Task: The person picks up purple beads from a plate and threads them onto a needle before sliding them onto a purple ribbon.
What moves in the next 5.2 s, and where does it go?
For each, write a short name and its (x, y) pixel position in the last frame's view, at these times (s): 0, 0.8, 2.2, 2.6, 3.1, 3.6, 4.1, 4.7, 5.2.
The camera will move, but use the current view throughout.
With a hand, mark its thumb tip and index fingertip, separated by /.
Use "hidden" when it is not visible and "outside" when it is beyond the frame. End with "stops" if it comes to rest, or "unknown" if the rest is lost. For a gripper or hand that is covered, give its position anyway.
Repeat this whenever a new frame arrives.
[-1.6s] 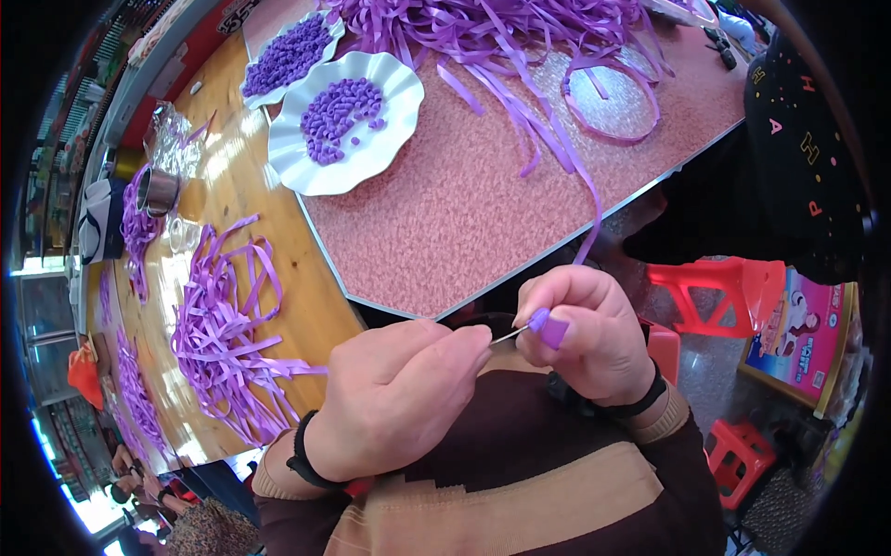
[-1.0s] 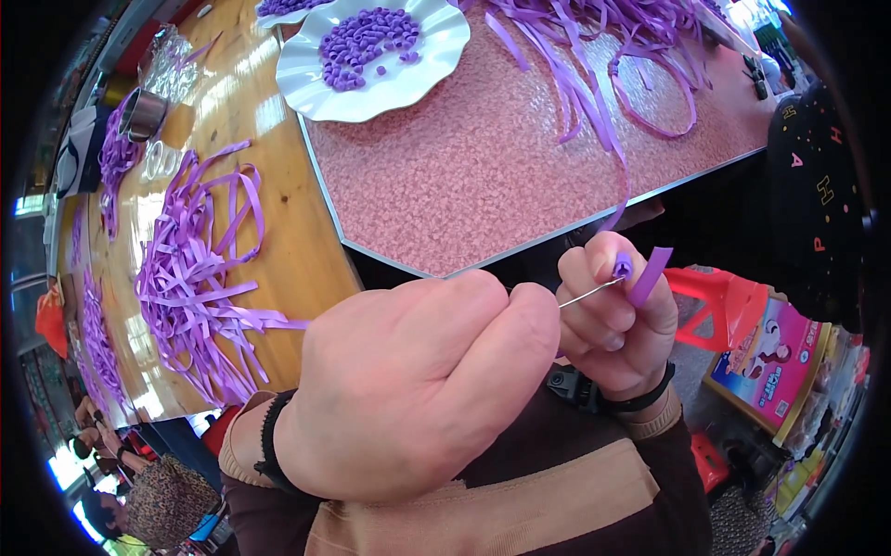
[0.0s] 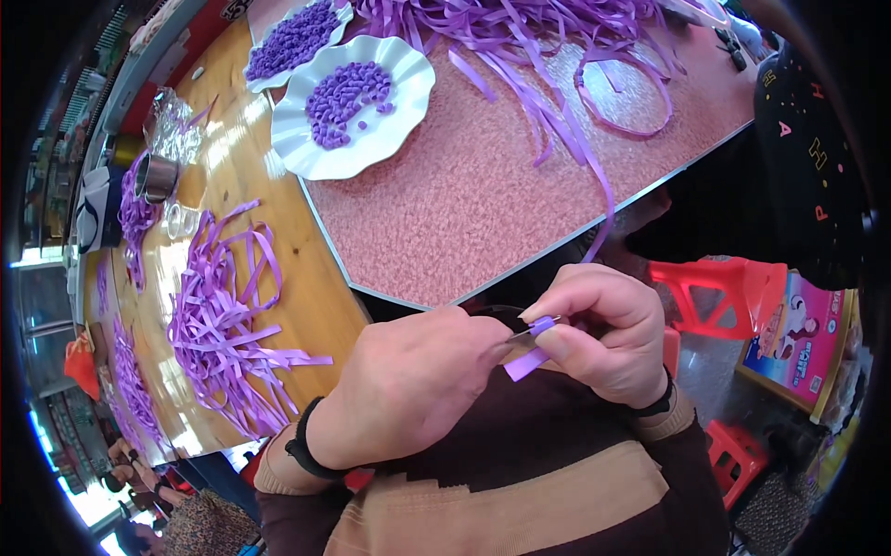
thin metal needle: (521, 335) (419, 317) hidden (410, 304) (438, 302) (445, 338) (441, 337) (437, 306) (434, 331)
purple satin ribbon: (608, 215) (453, 212) (419, 237) (500, 196) (542, 213) (540, 209) (545, 217) (561, 231) (565, 231)
small purple bead: (542, 325) (432, 302) (331, 333) (388, 332) (414, 333) (421, 359) (416, 348) (410, 336) (403, 356)
small purple bead: hidden hidden (349, 179) (417, 294) (445, 302) (473, 311) (449, 331) (421, 327) (414, 349)
left hand: (495, 354)/(506, 335) (405, 341)/(419, 302) (328, 352)/(334, 318) (375, 348)/(387, 316) (399, 343)/(414, 309) (412, 364)/(424, 337) (427, 364)/(436, 336) (403, 345)/(411, 302) (399, 366)/(408, 321)
right hand: (540, 335)/(535, 319) (470, 183)/(476, 180) (348, 153)/(351, 158) (428, 288)/(397, 278) (450, 318)/(436, 298) (488, 310)/(475, 293) (461, 343)/(454, 315) (452, 359)/(442, 333) (472, 338)/(460, 326)

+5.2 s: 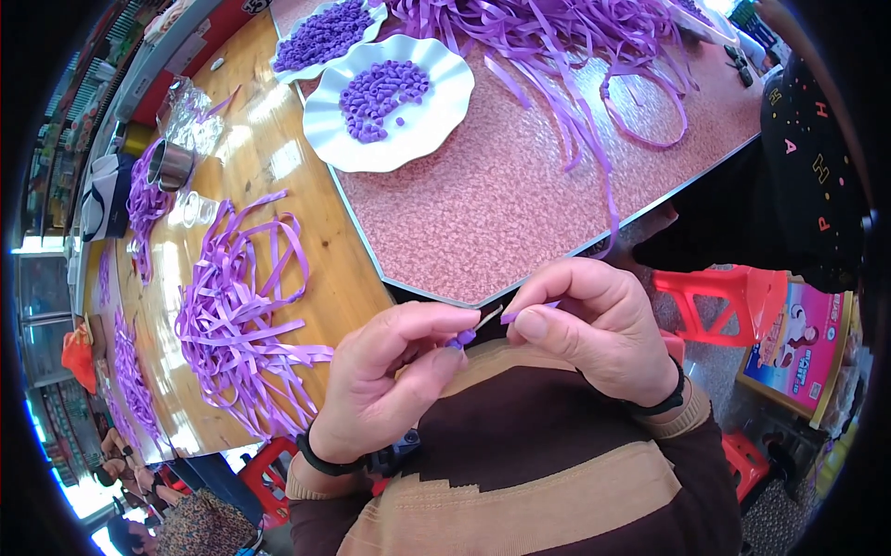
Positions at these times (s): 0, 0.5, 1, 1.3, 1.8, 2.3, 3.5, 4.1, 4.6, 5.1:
thin metal needle: (487, 318) (496, 336) (499, 349) (501, 349) (499, 346) (501, 344) (492, 355) (493, 353) (484, 380) (472, 375)
small purple bead: (455, 343) (460, 356) (466, 364) (467, 364) hidden hidden hidden hidden hidden (459, 378)
small purple bead: (466, 336) (474, 351) (480, 360) (480, 360) (480, 362) hidden hidden hidden (469, 384) (484, 370)
left hand: (449, 354)/(463, 308) (457, 365)/(475, 329) (451, 372)/(478, 341) (455, 371)/(481, 342) (462, 372)/(482, 347) (466, 370)/(482, 348) (451, 379)/(473, 361) (449, 384)/(476, 362) (443, 396)/(460, 369) (442, 393)/(453, 364)
right hand: (529, 324)/(514, 313) (531, 324)/(512, 315) (526, 336)/(514, 335) (531, 336)/(519, 336) (518, 353)/(517, 336) (512, 355)/(514, 343) (514, 369)/(500, 351) (500, 366)/(500, 361) (506, 389)/(509, 383) (507, 388)/(505, 377)

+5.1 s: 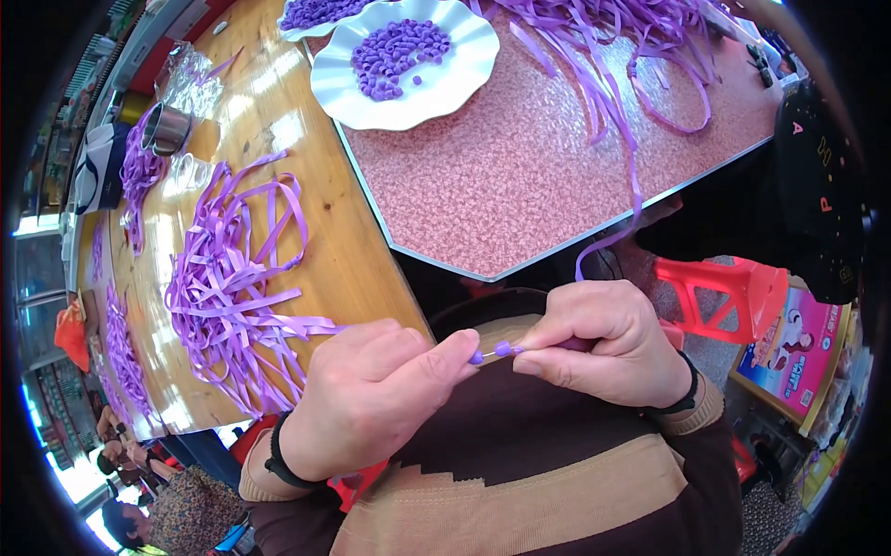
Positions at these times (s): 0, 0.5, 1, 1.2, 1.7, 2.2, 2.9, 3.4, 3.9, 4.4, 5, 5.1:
thin metal needle: (490, 354) (515, 360) (493, 367) (485, 360) (484, 358) (488, 356) (476, 365) (468, 371) (472, 370) (390, 367) (300, 353) (304, 355)
purple satin ribbon: (638, 208) (644, 213) (641, 214) (640, 211) (638, 210) (640, 208) (645, 208) (643, 212) (641, 217) (630, 229) (608, 217) (614, 227)
small purple bead: (475, 357) (484, 364) (477, 369) (471, 360) (471, 358) (479, 356) (485, 347) (482, 370) (492, 368) hidden hidden hidden
left hand: (455, 373)/(470, 342) (471, 375)/(466, 360) (460, 373)/(459, 364) (457, 372)/(458, 363) (458, 368)/(456, 358) (461, 366)/(462, 349) (455, 360)/(464, 345) (443, 389)/(450, 377) (447, 393)/(454, 382) (379, 380)/(385, 377) (288, 367)/(296, 364) (291, 368)/(298, 363)
right hand: (527, 370)/(526, 357) (532, 372)/(526, 359) (516, 401)/(491, 346) (518, 383)/(510, 345) (519, 363)/(522, 352) (519, 355)/(517, 364) (498, 363)/(487, 335) (514, 372)/(498, 332) (483, 399)/(477, 355) (561, 326)/(564, 317) (654, 219)/(653, 229) (669, 217)/(664, 228)

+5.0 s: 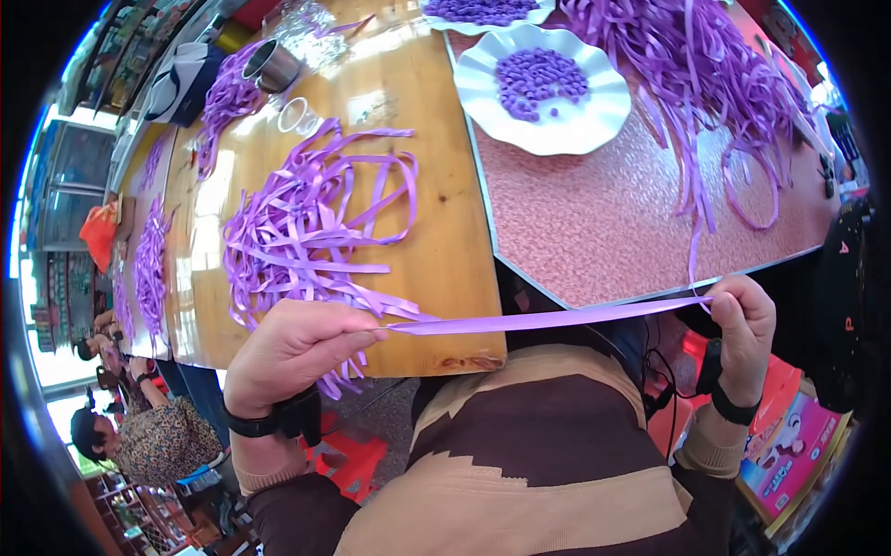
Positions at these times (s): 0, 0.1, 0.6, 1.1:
purple satin ribbon: (693, 285) (697, 295) (667, 276) (675, 269)
left hand: (368, 338)/(374, 337) (371, 340)/(378, 337) (402, 371)/(417, 366) (570, 352)/(580, 320)
right hand: (716, 295)/(711, 303) (728, 297)/(721, 304) (680, 258)/(678, 269) (551, 439)/(555, 426)

